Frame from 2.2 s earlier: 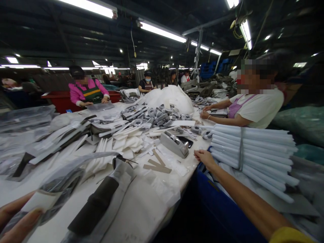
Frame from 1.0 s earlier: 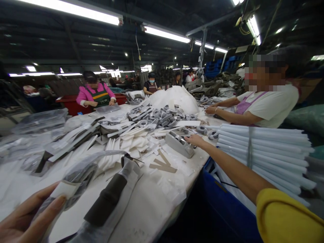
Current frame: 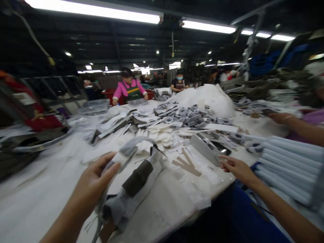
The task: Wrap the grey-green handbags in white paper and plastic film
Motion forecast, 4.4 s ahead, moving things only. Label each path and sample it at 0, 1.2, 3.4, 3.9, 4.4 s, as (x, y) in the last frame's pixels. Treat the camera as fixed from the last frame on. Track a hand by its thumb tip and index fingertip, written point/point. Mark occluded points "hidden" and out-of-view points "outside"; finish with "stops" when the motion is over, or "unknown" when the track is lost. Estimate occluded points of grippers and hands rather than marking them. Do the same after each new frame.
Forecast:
grey-green handbag with gold clasp: hidden outside (40, 136) (49, 126) (109, 191)
right hand: (218, 160)/(217, 158) (129, 168)/(150, 140) unknown

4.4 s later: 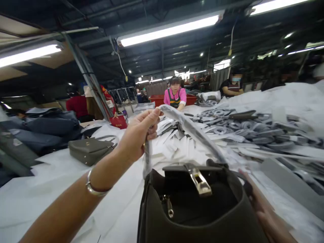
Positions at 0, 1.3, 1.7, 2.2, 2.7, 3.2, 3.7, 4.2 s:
grey-green handbag with gold clasp: (197, 209) (194, 223) (192, 226) (174, 226) (179, 224) (183, 223) (185, 224) (189, 221)
thin white paper sheet: hidden hidden hidden (119, 196) (157, 181) (188, 211) (189, 215) (191, 215)
left hand: (163, 108)/(161, 117) outside/(192, 228) outside/(200, 241) outside/(199, 237) unknown
right hand: (250, 207)/(240, 176) outside/(201, 226) outside/(203, 239) (136, 186)/(139, 191) (160, 162)/(164, 163) (199, 238)/(192, 233) (186, 227)/(177, 220) (185, 232)/(178, 210)

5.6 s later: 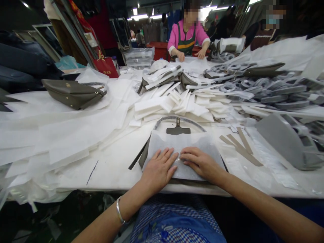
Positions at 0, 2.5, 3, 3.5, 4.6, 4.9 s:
grey-green handbag with gold clasp: (180, 154) outside (125, 30) (178, 151) (179, 155) (179, 157)
thin white paper sheet: (181, 153) hidden hidden (178, 155) (180, 159) (179, 160)

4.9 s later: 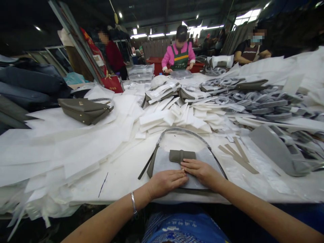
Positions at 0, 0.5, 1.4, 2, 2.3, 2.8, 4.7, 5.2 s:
white foam strip: hidden hidden (156, 119) (172, 154) (175, 160) (179, 168) hidden hidden
right hand: (189, 172)/(180, 169) (183, 170)/(183, 173) (173, 120)/(167, 115) (187, 169)/(184, 160) (195, 174)/(181, 160) (204, 182)/(187, 173) outside outside

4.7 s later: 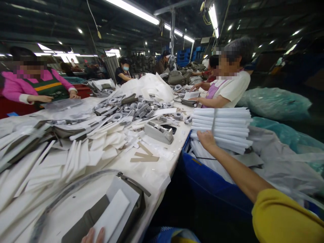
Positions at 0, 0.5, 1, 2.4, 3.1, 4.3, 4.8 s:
grey-green handbag with gold clasp: hidden hidden (91, 236) (90, 241) (87, 242) (91, 237) outside
thin white paper sheet: hidden hidden (97, 231) (95, 236) (92, 239) (92, 242) outside
white foam strip: hidden hidden outside (94, 237) (94, 240) (94, 242) outside
white foam tube: hidden hidden (165, 135) (138, 211) hidden hidden hidden
right hand: (197, 137)/(199, 135) (209, 137)/(208, 138) (165, 138)/(165, 129) outside (137, 226)/(116, 242) (143, 214)/(145, 188) (122, 218)/(126, 207)

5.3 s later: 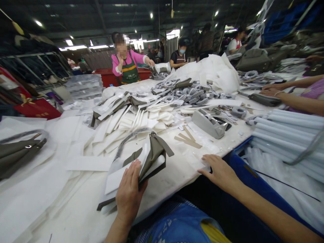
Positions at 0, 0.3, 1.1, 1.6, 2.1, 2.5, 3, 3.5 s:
grey-green handbag with gold clasp: (138, 169) (135, 165) (137, 167) (141, 169) (141, 180) (140, 181) (139, 179) (138, 173)
thin white paper sheet: (129, 172) (126, 169) (132, 168) (141, 171) (143, 182) (142, 183) (141, 180) (139, 174)
white foam strip: (127, 172) (123, 171) (132, 170) (141, 173) (145, 184) (145, 185) (143, 182) (140, 175)
white foam tube: (156, 164) (152, 161) (163, 168) hidden hidden hidden hidden hidden
small piece of white wrap: (204, 171) (191, 181) hidden hidden hidden hidden hidden hidden
small piece of translucent film: hidden hidden hidden hidden hidden hidden (145, 139) (149, 132)
left hand: (144, 177)/(140, 163) (142, 174)/(136, 161) (146, 178)/(146, 164) (152, 180)/(157, 168) (160, 191)/(162, 179) (159, 192)/(161, 179) (157, 190)/(160, 177) (152, 182)/(156, 170)
right hand: (199, 167)/(200, 161) (186, 174)/(187, 180) unknown

